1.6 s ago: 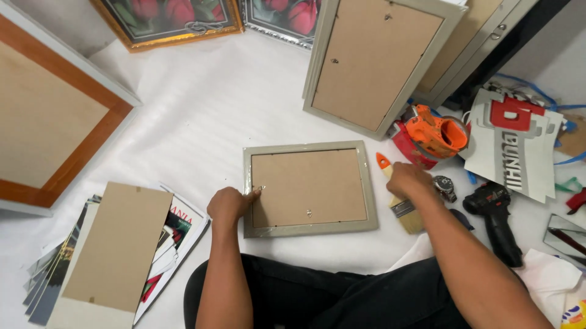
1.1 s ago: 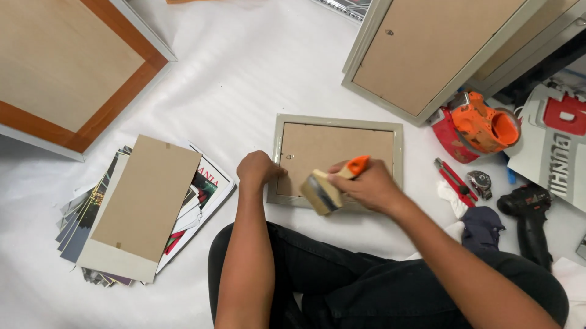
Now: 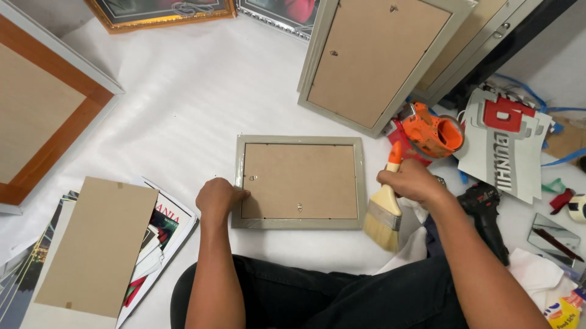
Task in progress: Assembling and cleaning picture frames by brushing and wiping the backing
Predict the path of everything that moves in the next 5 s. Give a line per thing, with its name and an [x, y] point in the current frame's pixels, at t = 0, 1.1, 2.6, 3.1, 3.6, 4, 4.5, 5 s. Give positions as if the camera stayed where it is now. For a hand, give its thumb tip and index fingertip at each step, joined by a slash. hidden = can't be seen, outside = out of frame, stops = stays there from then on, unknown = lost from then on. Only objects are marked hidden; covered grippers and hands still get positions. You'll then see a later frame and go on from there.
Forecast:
white picture frame with tulip print and brown backing: [299, 182] [307, 200] [310, 202] [310, 198] stops
paintbrush with orange-tipped handle: [385, 203] [364, 182] [269, 164] [359, 218] [377, 177] [299, 224] [261, 199] [410, 203]
left hand: [248, 195]/[228, 195] [253, 189]/[241, 189] [251, 187]/[246, 185] [256, 190]/[244, 188] [256, 189]/[246, 188] [247, 182]/[243, 182] [247, 180]/[243, 180] [256, 182]/[243, 180]
right hand: [382, 178]/[389, 185] [373, 178]/[369, 170] [289, 157]/[286, 148] [368, 199]/[365, 195] [381, 177]/[380, 171] [298, 222]/[303, 224] [278, 194]/[275, 187] [388, 168]/[395, 169]

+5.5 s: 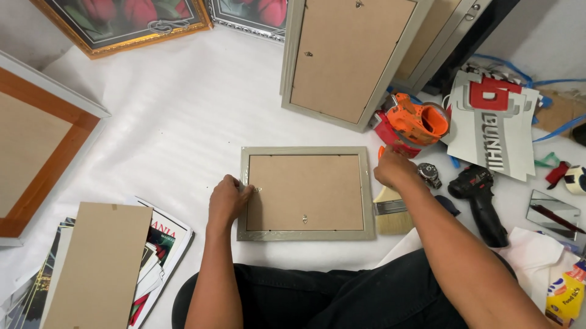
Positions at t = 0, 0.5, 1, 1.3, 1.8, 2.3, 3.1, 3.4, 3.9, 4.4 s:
left hand: [251, 188]/[237, 189] [250, 193]/[238, 194] [251, 192]/[239, 197] [250, 194]/[239, 205] [247, 195]/[239, 197] [251, 195]/[239, 198] [246, 196]/[237, 202] stops
right hand: [380, 169]/[392, 152] [372, 180]/[370, 181] [365, 183]/[369, 182] [358, 169]/[362, 154] [363, 174]/[366, 160] [363, 171]/[367, 168] [366, 175]/[366, 175] [363, 174]/[365, 174] [371, 174]/[382, 171] [378, 182]/[391, 170]

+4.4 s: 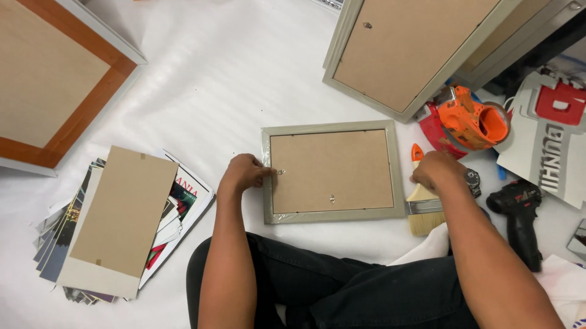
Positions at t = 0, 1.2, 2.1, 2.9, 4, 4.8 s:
white picture frame with tulip print and brown backing: [331, 172] [334, 174] [334, 171] [334, 173] [333, 163] [353, 223]
paintbrush with orange-tipped handle: [422, 196] [364, 191] [407, 131] [426, 191] [438, 192] [438, 192]
left hand: [272, 172]/[261, 172] [276, 171]/[267, 174] [277, 160]/[262, 158] [277, 168]/[263, 172] [272, 149]/[266, 147] [302, 159]/[296, 158]
right hand: [415, 178]/[432, 168] [387, 180]/[378, 166] [416, 129]/[412, 127] [408, 156]/[426, 154] [429, 191]/[405, 152] [416, 259]/[391, 239]

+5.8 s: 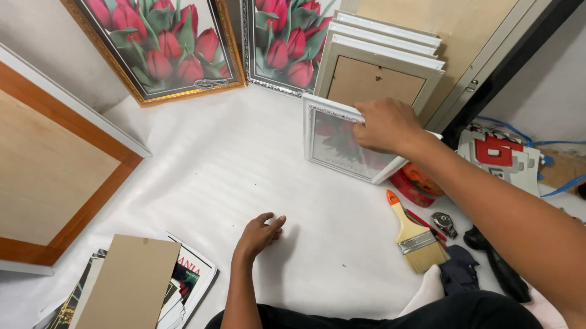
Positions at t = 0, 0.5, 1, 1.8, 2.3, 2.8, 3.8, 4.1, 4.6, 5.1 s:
white picture frame with tulip print and brown backing: [353, 144] [362, 125] [361, 125] [365, 113] stops
left hand: [284, 217]/[269, 219] [292, 230]/[286, 236] [296, 236]/[291, 235] [261, 230]/[248, 216] [210, 282]/[191, 276] [306, 276]/[297, 263] [321, 233]/[293, 209] [298, 199]/[274, 186] [291, 203]/[271, 197] [287, 183]/[269, 174]
right hand: [361, 128]/[364, 124] [371, 102]/[376, 77] [368, 100]/[377, 64] [330, 295]/[324, 270] [320, 286]/[316, 257] [326, 292]/[319, 261] [333, 246]/[331, 216] [316, 145]/[313, 118] [276, 104]/[271, 81] [216, 32]/[212, 10]

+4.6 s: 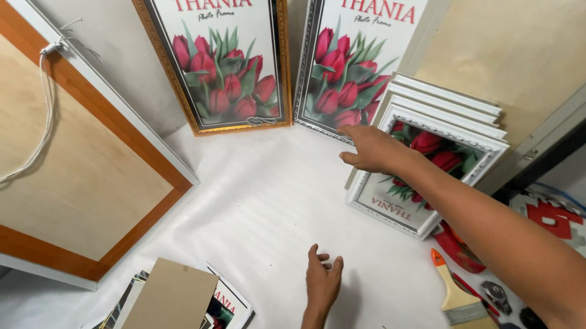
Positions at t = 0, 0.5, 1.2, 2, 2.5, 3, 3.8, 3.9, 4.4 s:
white picture frame with tulip print and brown backing: [417, 183] [417, 183] [420, 177] [435, 197] [433, 199] [431, 204] [376, 255] [364, 259] [364, 271]
picture frame with grey-beige back border: [419, 107] [419, 107] [419, 107] [449, 151] [449, 148] [440, 150] [435, 175] stops
left hand: [342, 259]/[318, 247] [344, 240]/[322, 223] [352, 251]/[329, 233] [439, 192]/[451, 141] [433, 188]/[446, 136] [434, 190]/[433, 148] [371, 275]/[380, 261] [357, 291]/[368, 283] outside/[345, 285]
right hand: [344, 156]/[339, 131] [297, 80]/[297, 59] [458, 138]/[473, 118] [467, 156]/[466, 146] [455, 152]/[456, 146] [456, 133]/[461, 126] [438, 251]/[438, 256] [421, 267]/[426, 267] [407, 288]/[414, 279]

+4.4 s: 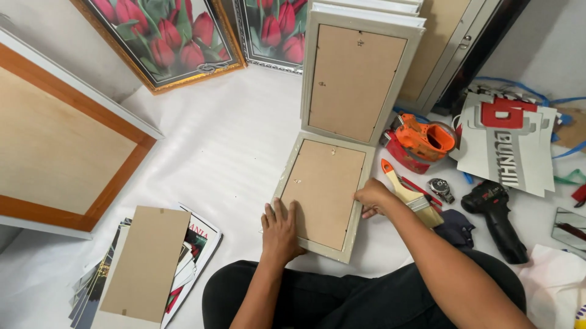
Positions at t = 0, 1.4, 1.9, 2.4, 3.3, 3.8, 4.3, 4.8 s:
white picture frame with tulip print and brown backing: [322, 195] [307, 201] [315, 211] [316, 211] [321, 203] stops
paintbrush with orange-tipped handle: [410, 196] [410, 196] [410, 196] [410, 196] [395, 208] [365, 189] [362, 185] [353, 193]
left hand: [303, 255]/[293, 203] [293, 218]/[278, 238] [271, 195]/[258, 190] [272, 199]/[252, 204] [275, 205]/[258, 215] stops
right hand: [357, 199]/[367, 193] [331, 189]/[340, 161] [362, 200]/[377, 188] [360, 202]/[377, 188] [395, 192]/[406, 180] [366, 185]/[372, 183] [361, 181]/[372, 188] [356, 188]/[365, 187]

